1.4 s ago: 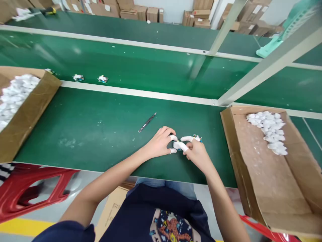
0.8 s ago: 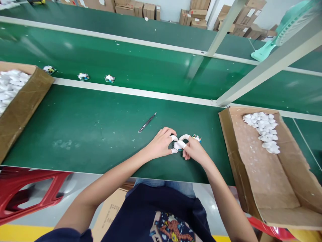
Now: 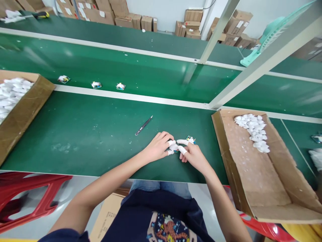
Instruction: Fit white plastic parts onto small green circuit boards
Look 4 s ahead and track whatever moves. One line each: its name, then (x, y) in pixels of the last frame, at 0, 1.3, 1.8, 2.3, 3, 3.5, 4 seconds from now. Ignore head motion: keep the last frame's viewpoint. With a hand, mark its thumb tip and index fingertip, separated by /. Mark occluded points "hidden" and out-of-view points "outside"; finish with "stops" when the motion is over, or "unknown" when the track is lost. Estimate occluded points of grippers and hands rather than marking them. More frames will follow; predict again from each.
small green circuit board: (174, 149) hidden (223, 94) stops
small green circuit board: (191, 140) (191, 140) (191, 140) (191, 140) (185, 145) (185, 145) (182, 148)
white plastic part: (174, 147) hidden (224, 92) (224, 92) (224, 92) hidden hidden
white plastic part: hidden hidden hidden hidden hidden (265, 144) (194, 149)
right hand: (181, 146)/(178, 142) (195, 133)/(192, 130) (199, 144)/(195, 134) (262, 146)/(263, 144) (263, 148)/(259, 146) (265, 146)/(262, 146) (200, 150)/(195, 147)

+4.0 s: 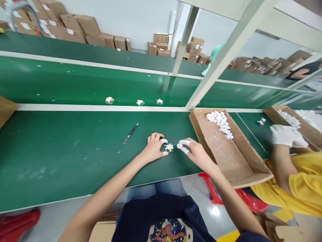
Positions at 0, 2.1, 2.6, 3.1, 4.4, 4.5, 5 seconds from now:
small green circuit board: (169, 147) hidden (186, 142) hidden (168, 145) stops
white plastic part: (179, 146) hidden hidden hidden (168, 144) stops
right hand: (183, 146)/(180, 144) (172, 139)/(173, 135) (170, 135)/(173, 135) (167, 144)/(174, 144) (170, 146)/(169, 145) (171, 146)/(170, 145) (171, 152)/(169, 146)

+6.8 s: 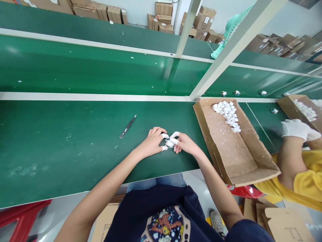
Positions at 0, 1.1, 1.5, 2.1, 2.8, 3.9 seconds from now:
small green circuit board: (169, 143) (174, 92) (190, 79) stops
small green circuit board: (175, 86) (175, 86) (175, 86) (222, 81) (164, 136) (163, 142)
white plastic part: (170, 143) (175, 91) (190, 78) stops
left hand: (165, 146)/(168, 139) (159, 100)/(157, 95) (160, 93)/(158, 86) (145, 136)/(149, 128) (162, 142)/(161, 128) (161, 149)/(162, 137)
right hand: (169, 141)/(170, 142) (176, 162)/(170, 157) (232, 110)/(228, 105) (217, 85)/(219, 83) (188, 127)/(187, 121) (228, 128)/(230, 128)

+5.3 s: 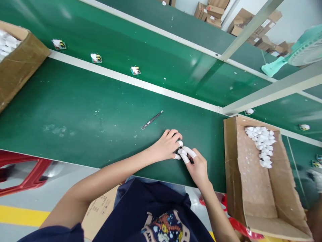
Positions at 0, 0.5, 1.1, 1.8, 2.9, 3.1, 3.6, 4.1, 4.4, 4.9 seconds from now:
small green circuit board: (180, 151) (183, 151) (182, 151) (182, 150) (182, 151) (182, 150) (181, 149) (181, 149) (179, 149) (191, 94)
white plastic part: (181, 152) (182, 154) (180, 152) (181, 152) (181, 151) (181, 151) (180, 149) (179, 149) (177, 148) (190, 93)
left hand: (177, 153)/(178, 148) (177, 153)/(178, 149) (181, 154)/(182, 147) (179, 154)/(180, 148) (181, 154)/(182, 147) (180, 154)/(182, 147) (180, 154)/(183, 146) (181, 155)/(183, 146) (180, 156)/(184, 146) (194, 97)/(193, 92)
right hand: (184, 154)/(182, 149) (182, 155)/(182, 149) (184, 150)/(182, 148) (184, 154)/(184, 149) (184, 149)/(183, 148) (186, 151)/(183, 147) (183, 155)/(184, 148) (183, 151)/(183, 149) (183, 148)/(182, 147) (198, 161)/(190, 156)

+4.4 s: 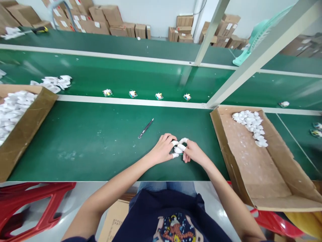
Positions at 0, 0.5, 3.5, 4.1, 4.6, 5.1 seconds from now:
small green circuit board: (178, 149) (180, 97) hidden (237, 100) stops
small green circuit board: (133, 94) (133, 94) hidden (159, 136) (161, 142) (163, 141)
small green circuit board: (159, 96) hidden (168, 136) (171, 139) stops
white plastic part: (178, 150) (180, 96) hidden (237, 100) stops
white plastic part: hidden hidden hidden (233, 117) (228, 134) (218, 162)
left hand: (178, 154)/(179, 145) (179, 101)/(177, 97) (167, 144)/(167, 131) (157, 140)/(160, 133) (162, 149)/(161, 138) (164, 145)/(163, 138)
right hand: (179, 146)/(179, 147) (194, 155)/(188, 152) (237, 127)/(234, 126) (237, 117)/(238, 117) unknown

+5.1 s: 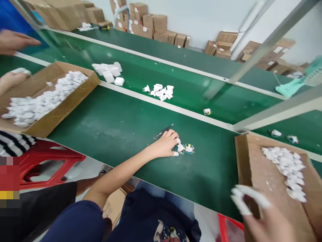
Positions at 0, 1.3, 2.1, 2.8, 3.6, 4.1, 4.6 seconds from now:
small green circuit board: (179, 148) (191, 163) stops
white plastic part: (235, 193) (192, 166) stops
left hand: (177, 152)/(178, 145) (187, 165)/(188, 160) (188, 164)/(187, 161) (188, 163)/(191, 157) stops
right hand: (234, 197)/(234, 187) (195, 168)/(193, 164) (192, 163)/(193, 161) (193, 168)/(195, 164) (192, 164)/(195, 164) (194, 159)/(194, 161) (193, 170)/(194, 173)

